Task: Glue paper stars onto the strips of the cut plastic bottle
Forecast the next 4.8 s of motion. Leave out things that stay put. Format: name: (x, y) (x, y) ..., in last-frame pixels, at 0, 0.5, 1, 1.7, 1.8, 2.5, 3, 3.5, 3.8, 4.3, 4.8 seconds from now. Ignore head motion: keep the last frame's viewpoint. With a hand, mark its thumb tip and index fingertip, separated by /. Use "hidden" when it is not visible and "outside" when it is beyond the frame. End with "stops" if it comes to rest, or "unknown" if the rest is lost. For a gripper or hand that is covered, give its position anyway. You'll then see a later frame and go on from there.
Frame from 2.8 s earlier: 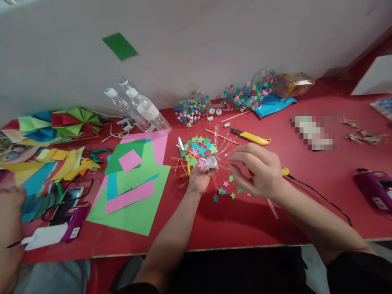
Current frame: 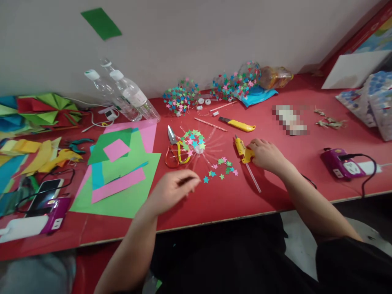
yellow hot glue gun: (244, 153) (249, 137) (253, 137) (259, 135) (259, 135) (267, 146) (263, 147) (261, 149) (260, 149) (270, 148) (261, 154)
green paper star: hidden hidden hidden hidden hidden (217, 155) (229, 158) (236, 158) (237, 158) (223, 150) (219, 148)
left hand: (195, 179)/(199, 182) (222, 170)/(221, 163) (227, 167)/(229, 166) (225, 174)/(223, 171) (225, 173)/(224, 172) (217, 155)/(219, 159) (230, 158)/(229, 165) (241, 159)/(240, 169) (241, 160)/(240, 167) (223, 153)/(223, 158) (218, 152)/(220, 156)
right hand: (255, 155)/(248, 150) (252, 150)/(245, 140) (254, 151)/(246, 141) (247, 147)/(248, 142) (248, 147)/(248, 142) (255, 157)/(246, 160) (244, 161)/(245, 159) (242, 162)/(241, 160) (244, 162)/(244, 160) (250, 160)/(247, 161) (244, 164)/(243, 167)

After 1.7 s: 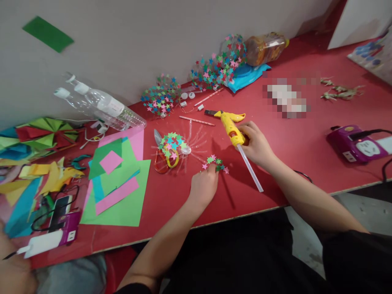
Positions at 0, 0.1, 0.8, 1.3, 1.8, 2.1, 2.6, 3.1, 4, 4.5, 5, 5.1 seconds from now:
yellow hot glue gun: (233, 131) (233, 130) (232, 148) (232, 149) (231, 150) (232, 149) (238, 150) (229, 158) (229, 157) (229, 157) (232, 153) (229, 159)
green paper star: hidden hidden (195, 158) (208, 160) (217, 158) (218, 158) (199, 152) (195, 150) stops
left hand: (215, 173)/(215, 170) (215, 172)/(215, 171) (195, 158)/(199, 162) (207, 160)/(210, 167) (221, 160)/(223, 170) (223, 160)/(223, 168) (199, 155)/(201, 160) (194, 155)/(197, 159) stops
right hand: (232, 142)/(233, 136) (233, 142)/(233, 136) (232, 157)/(226, 160) (223, 162)/(227, 158) (224, 162)/(223, 159) (227, 161)/(227, 159) (227, 161)/(228, 160) (222, 166)/(224, 168) (222, 166)/(222, 166) (222, 166)/(226, 168) (225, 163)/(227, 160) (223, 168)/(228, 168)

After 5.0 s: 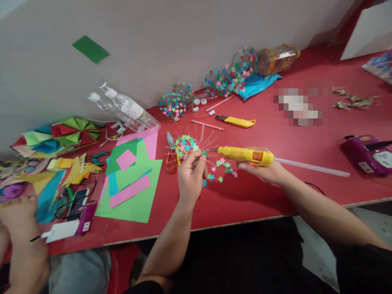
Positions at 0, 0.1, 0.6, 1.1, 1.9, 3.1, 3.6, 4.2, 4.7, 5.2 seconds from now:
yellow hot glue gun: (246, 155) (243, 160) (243, 160) (243, 160) (242, 160) (239, 155) (241, 151) (239, 145) stops
green paper star: (205, 154) (206, 153) (207, 152) (207, 153) (207, 154) (210, 157) (203, 163) (194, 168) (193, 161) (195, 154)
left hand: (205, 156)/(206, 160) (205, 157)/(207, 161) (206, 158)/(209, 161) (207, 157)/(209, 160) (206, 157)/(209, 160) (207, 162)/(210, 163) (200, 165)/(203, 171) (193, 170)/(193, 178) (186, 160)/(192, 167) (190, 166)/(195, 153)
right hand: (236, 165)/(238, 163) (234, 170)/(238, 170) (233, 170)/(237, 171) (233, 169)/(233, 168) (233, 170)/(232, 168) (235, 160)/(239, 159) (251, 156)/(245, 145) (201, 170)/(197, 170) (200, 161)/(196, 163) (200, 155)/(197, 156)

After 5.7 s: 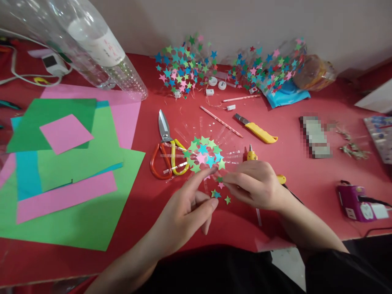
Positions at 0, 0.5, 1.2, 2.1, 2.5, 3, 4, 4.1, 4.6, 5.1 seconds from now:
green paper star: (220, 180) (217, 174) (218, 176) (215, 172) (212, 170) (212, 169) (212, 171) (212, 171) (211, 174) (212, 176)
left hand: (217, 200)/(217, 168) (216, 198)/(217, 172) (216, 194)/(218, 175) (213, 175)/(211, 180) (210, 172)/(209, 176) (215, 171)/(211, 176) (216, 173)/(211, 175) (215, 174)/(210, 174) (212, 177)/(209, 174) (210, 181)/(211, 177)
right hand: (227, 182)/(225, 184) (225, 180)/(222, 181) (225, 174)/(224, 176) (219, 175)/(218, 176) (223, 177)/(220, 175) (241, 176)/(235, 174) (225, 176)/(222, 173) (224, 176)/(222, 173) (225, 176)/(222, 172) (221, 179)/(216, 168)

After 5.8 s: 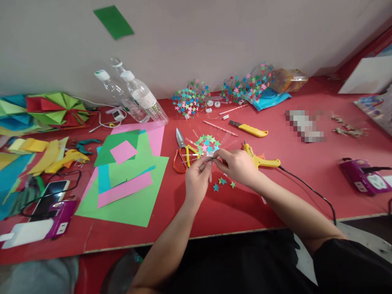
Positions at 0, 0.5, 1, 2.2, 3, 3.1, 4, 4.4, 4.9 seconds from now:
left hand: (211, 161)/(214, 160) (212, 163)/(210, 153) (212, 170)/(212, 162) (214, 168)/(212, 156) (210, 168)/(208, 156) (208, 170)/(208, 161) (227, 182)/(228, 184) (236, 180)/(236, 183) (241, 178)/(242, 181)
right hand: (216, 159)/(216, 158) (218, 158)/(217, 159) (222, 159)/(215, 155) (224, 158)/(221, 156) (222, 159)/(225, 154) (225, 157)/(227, 153) (242, 169)/(243, 169) (239, 169)/(242, 172) (238, 171)/(241, 175)

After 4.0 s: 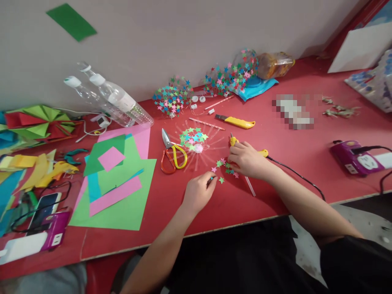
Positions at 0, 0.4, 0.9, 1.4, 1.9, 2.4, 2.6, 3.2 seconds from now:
yellow hot glue gun: (239, 147) (239, 147) (239, 147) (239, 147) (240, 153) (242, 144) (231, 163) (228, 165)
light green paper star: hidden hidden (220, 164) (221, 167) (216, 165) (197, 159) stops
left hand: (214, 179)/(216, 180) (221, 176)/(222, 178) (226, 173)/(227, 176) (223, 170)/(223, 174) (214, 168)/(216, 170) (195, 163)/(197, 167) stops
right hand: (229, 163)/(231, 164) (227, 164)/(230, 166) (226, 166)/(229, 169) (223, 166)/(224, 169) (252, 157)/(246, 151) (238, 153)/(241, 150) (228, 173)/(228, 171) (226, 176)/(223, 177)

